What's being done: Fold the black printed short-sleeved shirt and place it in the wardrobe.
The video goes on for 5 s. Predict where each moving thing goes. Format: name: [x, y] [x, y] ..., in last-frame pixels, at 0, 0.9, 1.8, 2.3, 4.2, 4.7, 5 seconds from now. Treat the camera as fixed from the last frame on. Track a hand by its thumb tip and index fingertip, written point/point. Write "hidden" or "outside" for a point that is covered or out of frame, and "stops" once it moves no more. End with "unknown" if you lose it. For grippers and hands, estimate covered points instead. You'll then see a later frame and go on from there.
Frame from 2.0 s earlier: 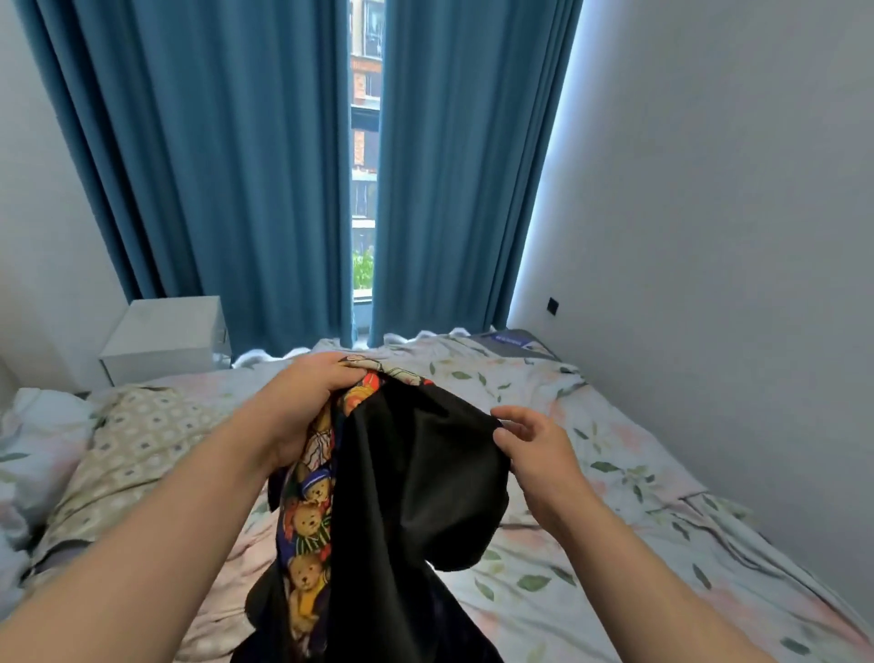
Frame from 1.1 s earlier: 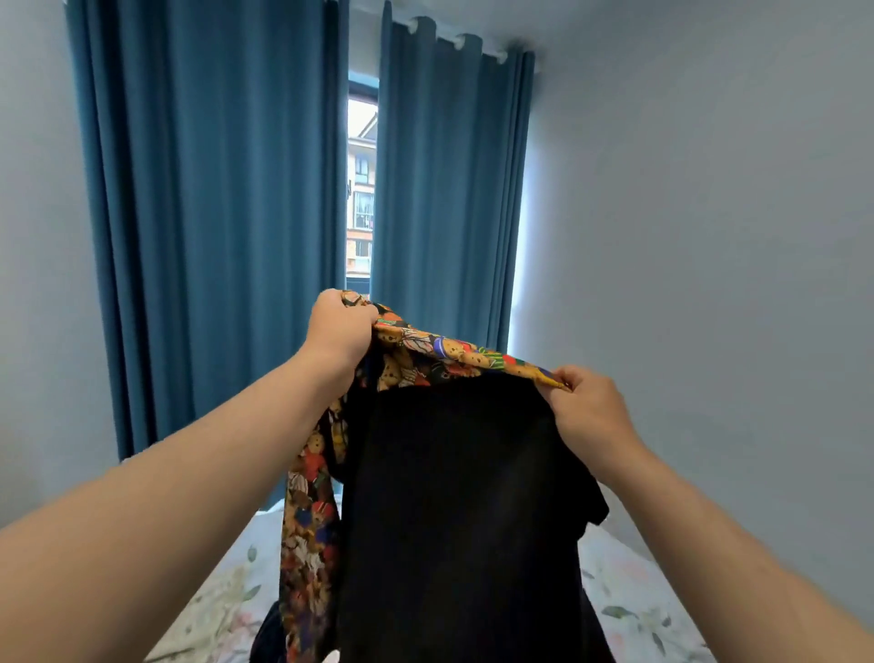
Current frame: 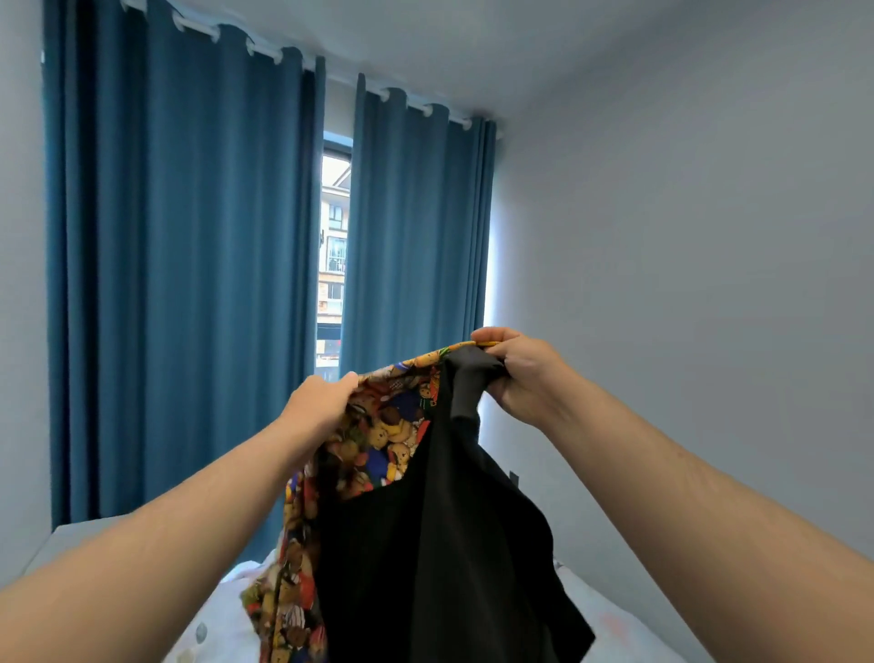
black shirt with teddy bear print: [417, 526] [474, 536] [486, 548] [424, 497] [490, 548] [521, 567] [526, 584]
left hand: [355, 372]/[344, 400] [348, 502]/[353, 512] [513, 424]/[514, 421] [442, 333]/[448, 341] unknown
right hand: [484, 363]/[472, 339] [558, 349]/[552, 347] [488, 320]/[497, 333] [445, 605]/[444, 572] [526, 444]/[500, 417] [565, 403]/[525, 395] [636, 449]/[637, 437]

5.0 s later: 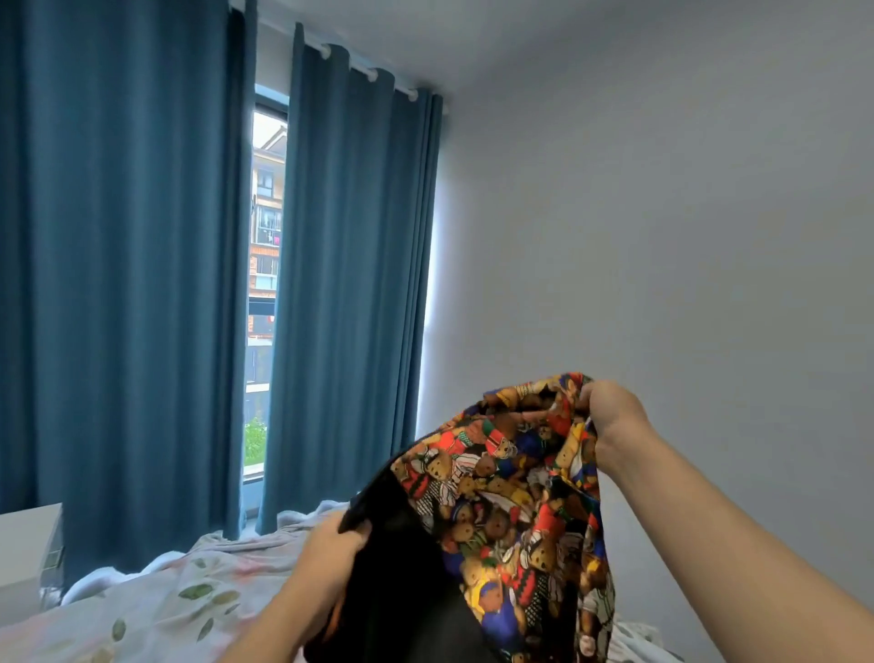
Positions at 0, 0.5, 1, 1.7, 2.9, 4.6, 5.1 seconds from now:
black shirt with teddy bear print: [478, 540] [387, 592] [408, 562] [492, 626] outside outside outside
left hand: [362, 531]/[371, 533] [419, 487]/[425, 476] [348, 602]/[368, 576] [388, 486]/[379, 511] [535, 653]/outside unknown
right hand: [578, 412]/[579, 402] [421, 517]/[407, 491] [413, 418]/[402, 421] [634, 518]/[647, 536] outside outside outside

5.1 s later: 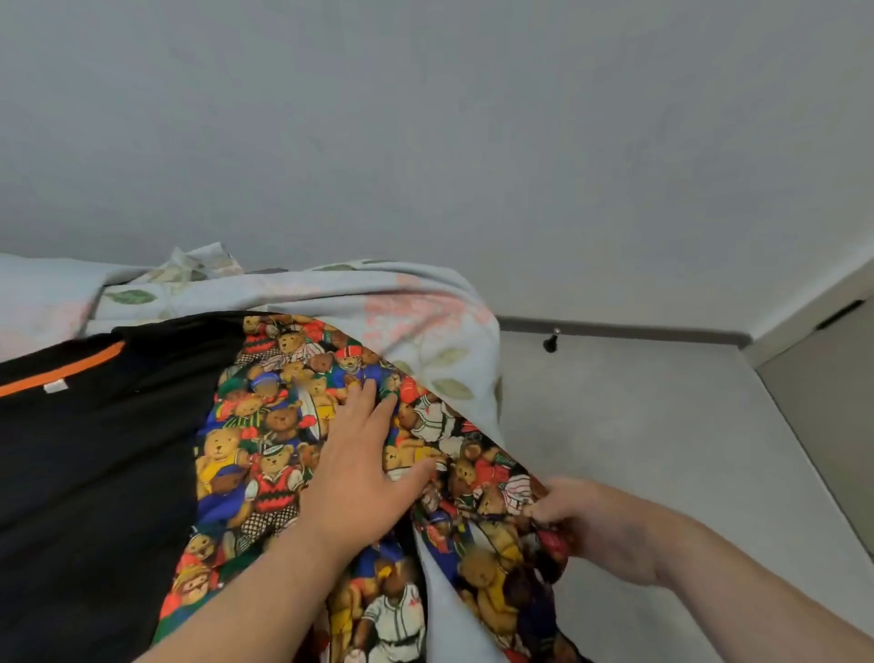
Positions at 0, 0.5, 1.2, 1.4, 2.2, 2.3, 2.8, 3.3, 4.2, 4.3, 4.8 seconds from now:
black shirt with teddy bear print: [205, 499] [265, 477] [480, 456] [530, 469] [533, 441] [518, 436] [253, 453] [86, 485] outside outside outside
left hand: [431, 450]/[387, 377] [454, 486]/[409, 394] [608, 396]/[590, 446] unknown
right hand: [527, 527]/[505, 516] [644, 364]/[642, 369] [720, 390]/[701, 374] [727, 396]/[728, 369] [759, 318]/[651, 332] [722, 323]/[646, 321] [710, 257]/[632, 221] [61, 528]/[101, 460] outside outside outside

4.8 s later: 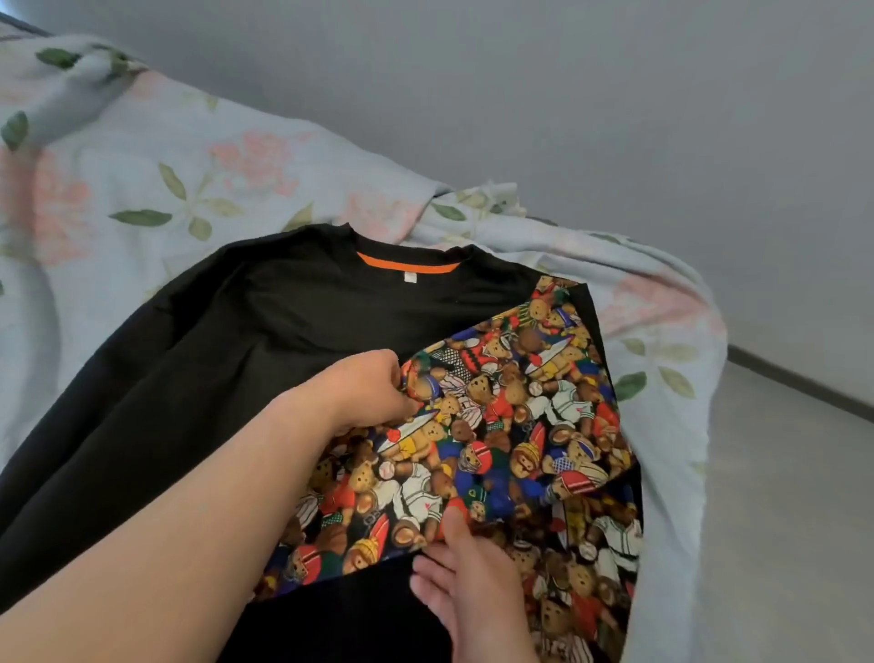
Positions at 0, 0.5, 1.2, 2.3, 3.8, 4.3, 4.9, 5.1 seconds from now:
black shirt with teddy bear print: [369, 444] [360, 519] [354, 527] [394, 498] [302, 463] [290, 424] [143, 427] [282, 430]
left hand: [416, 406]/[397, 388] [435, 588]/[443, 581] outside [504, 312]/[487, 306] outside outside outside outside/[124, 610]
right hand: [441, 503]/[431, 532] [512, 626]/[494, 601] outside [599, 389]/[595, 413] [80, 522]/[94, 431] [75, 476]/[77, 453] outside [179, 433]/[171, 442]

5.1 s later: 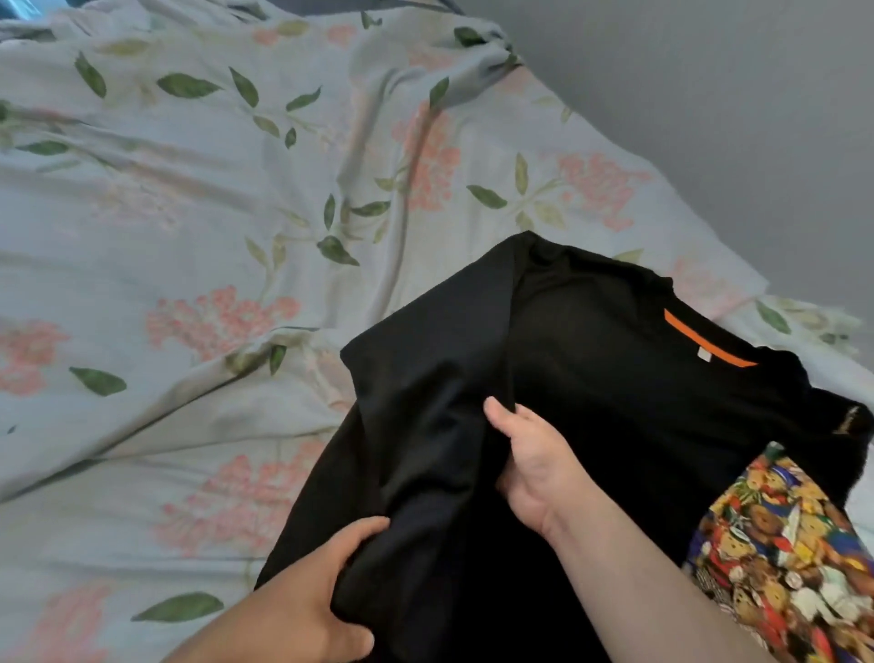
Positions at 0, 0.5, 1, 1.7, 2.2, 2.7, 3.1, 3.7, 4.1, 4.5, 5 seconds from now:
black shirt with teddy bear print: [580, 458] [573, 517] [549, 558] [562, 561] [583, 463] [577, 469] [580, 487] [565, 537] [573, 574] [565, 569] [600, 605]
left hand: [375, 651]/[404, 521] [381, 425]/[397, 421] [352, 629]/[370, 608] [363, 553]/[362, 515] [430, 450]/[439, 411] [440, 365]/[454, 369] [427, 333]/[444, 344] [412, 374]/[412, 373] [376, 568]/[383, 552] [321, 553]/[275, 530] [358, 559]/[386, 553]
right hand: [476, 401]/[461, 402] [425, 475]/[433, 463] [404, 577]/[388, 567] [467, 462]/[465, 457] [542, 323]/[539, 319] [568, 319]/[573, 354] [586, 318]/[574, 359] [450, 547]/[442, 532] [413, 605]/[408, 577] [389, 621]/[402, 646] [394, 597]/[380, 570]

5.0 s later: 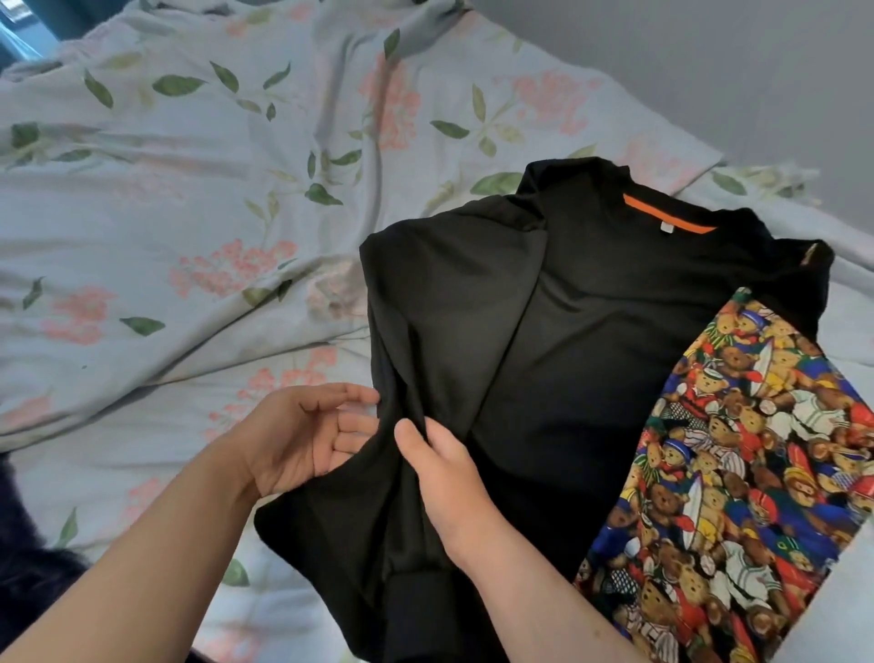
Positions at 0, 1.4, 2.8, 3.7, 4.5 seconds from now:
black shirt with teddy bear print: [567, 417] [717, 486] [691, 489] [701, 503] outside
left hand: [359, 403]/[385, 408] outside/[864, 390] outside/[550, 617] outside outside
right hand: [391, 425]/[382, 422] [733, 628]/[705, 597] outside outside outside

